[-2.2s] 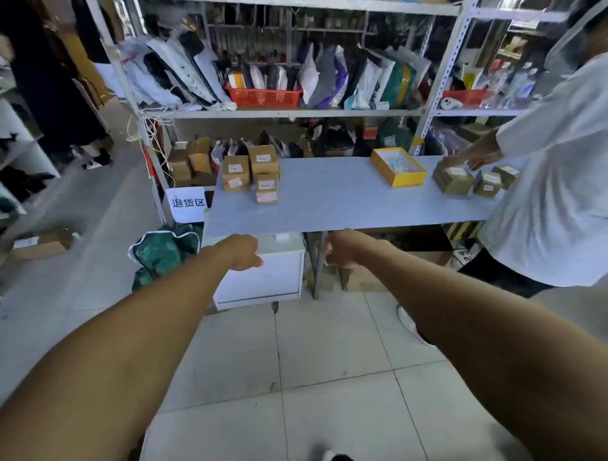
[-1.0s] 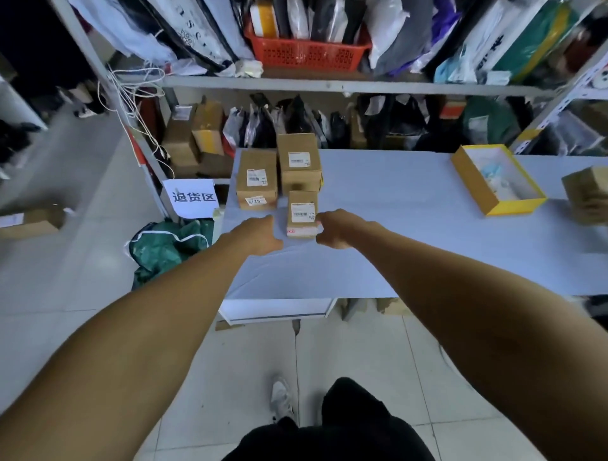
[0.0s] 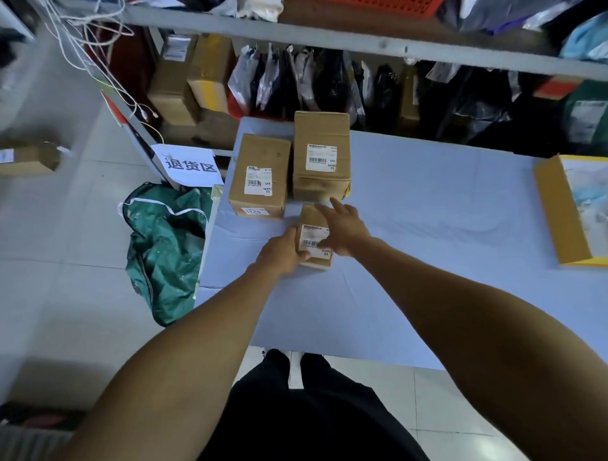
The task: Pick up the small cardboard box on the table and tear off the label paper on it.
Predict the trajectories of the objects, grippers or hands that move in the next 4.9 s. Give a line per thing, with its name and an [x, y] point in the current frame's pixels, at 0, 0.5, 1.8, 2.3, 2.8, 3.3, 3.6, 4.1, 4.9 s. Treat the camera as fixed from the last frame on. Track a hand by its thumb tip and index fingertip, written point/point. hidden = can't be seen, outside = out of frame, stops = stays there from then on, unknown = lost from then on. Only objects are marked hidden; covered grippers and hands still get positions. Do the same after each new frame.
small cardboard box: [315, 237] [319, 246] [318, 238] [309, 249] [312, 255] stops
white barcode label paper: [314, 241] [315, 237] [311, 238] [311, 256] [314, 262] [313, 262] stops
left hand: [308, 253]/[300, 232] [308, 235]/[303, 228] [319, 239]/[295, 225] [310, 284]/[302, 212] [320, 293]/[300, 224] stops
right hand: [320, 248]/[318, 204] [309, 251]/[340, 239] [327, 237]/[348, 219] [327, 242]/[320, 232] [325, 247]/[324, 244] [327, 244]/[325, 245] [329, 251]/[325, 245] [333, 247]/[330, 246] [327, 257]/[323, 247]

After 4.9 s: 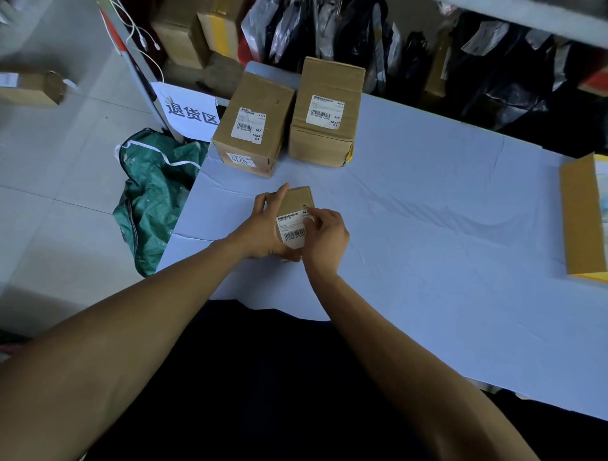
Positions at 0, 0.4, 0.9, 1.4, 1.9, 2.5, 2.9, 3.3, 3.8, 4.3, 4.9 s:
left hand: [301, 258]/[285, 184] [300, 259]/[284, 184] [302, 258]/[286, 184] [299, 259]/[285, 184] [300, 259]/[285, 183] [293, 253]/[293, 187] [294, 252]/[295, 194] stops
right hand: [312, 221]/[309, 210] [312, 217]/[308, 210] [307, 207]/[305, 215] [324, 219]/[313, 209] [317, 209]/[308, 216] [313, 215]/[315, 218] stops

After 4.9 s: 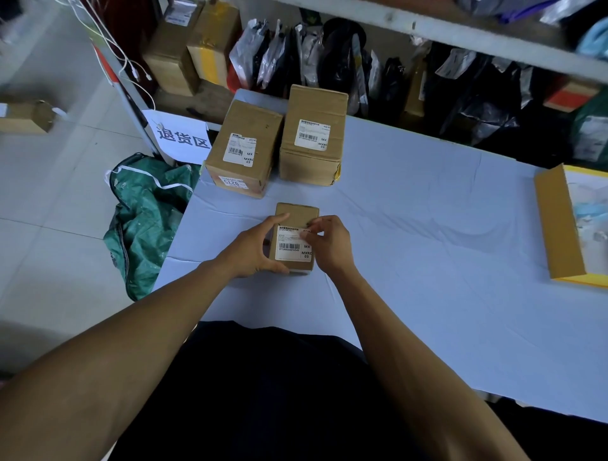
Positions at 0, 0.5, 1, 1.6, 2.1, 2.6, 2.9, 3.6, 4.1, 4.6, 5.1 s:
white barcode label paper: [294, 244] [294, 245] [294, 244] [294, 244] [294, 244] [294, 244] [294, 245] [296, 246] [299, 247] [304, 243] [310, 221]
right hand: [303, 232]/[306, 237] [303, 231]/[310, 235] [302, 231]/[309, 238] [303, 229]/[312, 236] [303, 230]/[310, 239] [306, 230]/[313, 237] [307, 231]/[311, 229] [307, 234]/[310, 233] [307, 234]/[310, 234] [310, 236]/[309, 235] [325, 211]/[319, 217]

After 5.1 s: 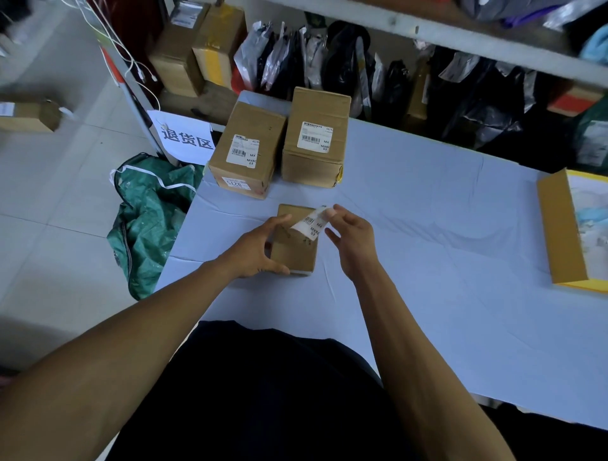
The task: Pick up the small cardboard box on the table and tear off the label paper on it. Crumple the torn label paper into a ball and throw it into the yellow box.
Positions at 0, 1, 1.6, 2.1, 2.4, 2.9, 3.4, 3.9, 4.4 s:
white barcode label paper: [312, 222] [323, 183] [328, 179] [316, 180] [329, 171] [326, 180] [314, 198] [300, 197] [335, 217]
left hand: [291, 269]/[291, 215] [290, 264]/[289, 196] [290, 264]/[288, 197] [290, 253]/[290, 202] [304, 215]/[293, 199] [308, 205]/[291, 210] [289, 196]/[288, 186] [301, 183]/[304, 176] [348, 206]/[346, 200]
right hand: [327, 213]/[321, 218] [305, 220]/[332, 187] [300, 229]/[333, 185] [284, 242]/[321, 187] [302, 222]/[336, 182] [314, 210]/[331, 184] [330, 188]/[324, 189] [313, 187]/[314, 185] [353, 205]/[357, 212]

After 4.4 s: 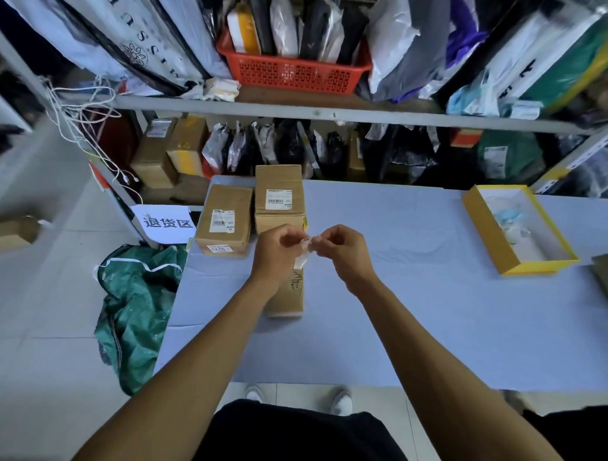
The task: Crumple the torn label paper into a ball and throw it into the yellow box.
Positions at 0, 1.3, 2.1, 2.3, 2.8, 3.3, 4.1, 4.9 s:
white barcode label paper: [304, 252] [334, 266] [327, 264] [336, 266] [367, 277] [375, 285] [387, 271] [454, 251]
left hand: [311, 241]/[308, 237] [332, 280]/[334, 260] [332, 272]/[337, 258] [336, 266]/[338, 262] [357, 275]/[371, 271] [378, 283]/[374, 278] [386, 269]/[383, 267] [450, 245]/[449, 248]
right hand: [316, 240]/[320, 245] [337, 264]/[338, 261] [333, 265]/[340, 266] [338, 264]/[338, 267] [368, 289]/[378, 283] [377, 294]/[378, 289] [386, 279]/[383, 267] [461, 250]/[460, 258]

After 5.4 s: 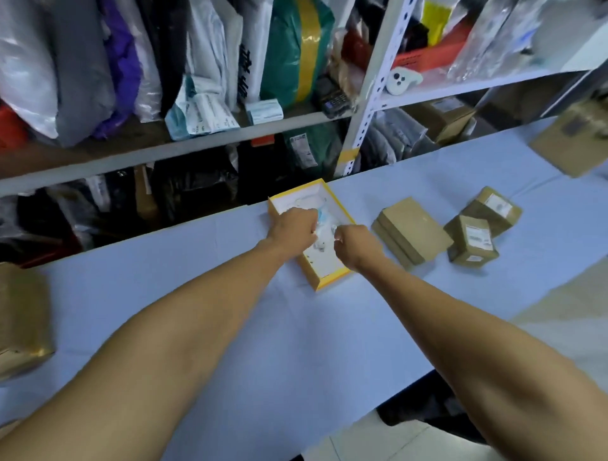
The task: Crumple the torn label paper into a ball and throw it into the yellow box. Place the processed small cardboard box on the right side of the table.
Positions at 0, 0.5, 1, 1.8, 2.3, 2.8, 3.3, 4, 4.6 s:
small cardboard box: [8, 430] [8, 430] [8, 430] [8, 430] [8, 430] [11, 449] [58, 321] [128, 247] [95, 261]
white barcode label paper: [333, 235] [343, 224] hidden hidden hidden hidden hidden hidden hidden
left hand: [311, 234]/[311, 231] [324, 211]/[326, 216] [326, 231]/[319, 213] outside outside outside [14, 383]/[11, 327] [123, 276]/[118, 242] [71, 311]/[50, 268]
right hand: [343, 241]/[339, 241] [356, 222]/[353, 222] [346, 226]/[342, 221] outside outside outside [45, 373]/[27, 324] [136, 271]/[129, 242] [101, 302]/[90, 263]

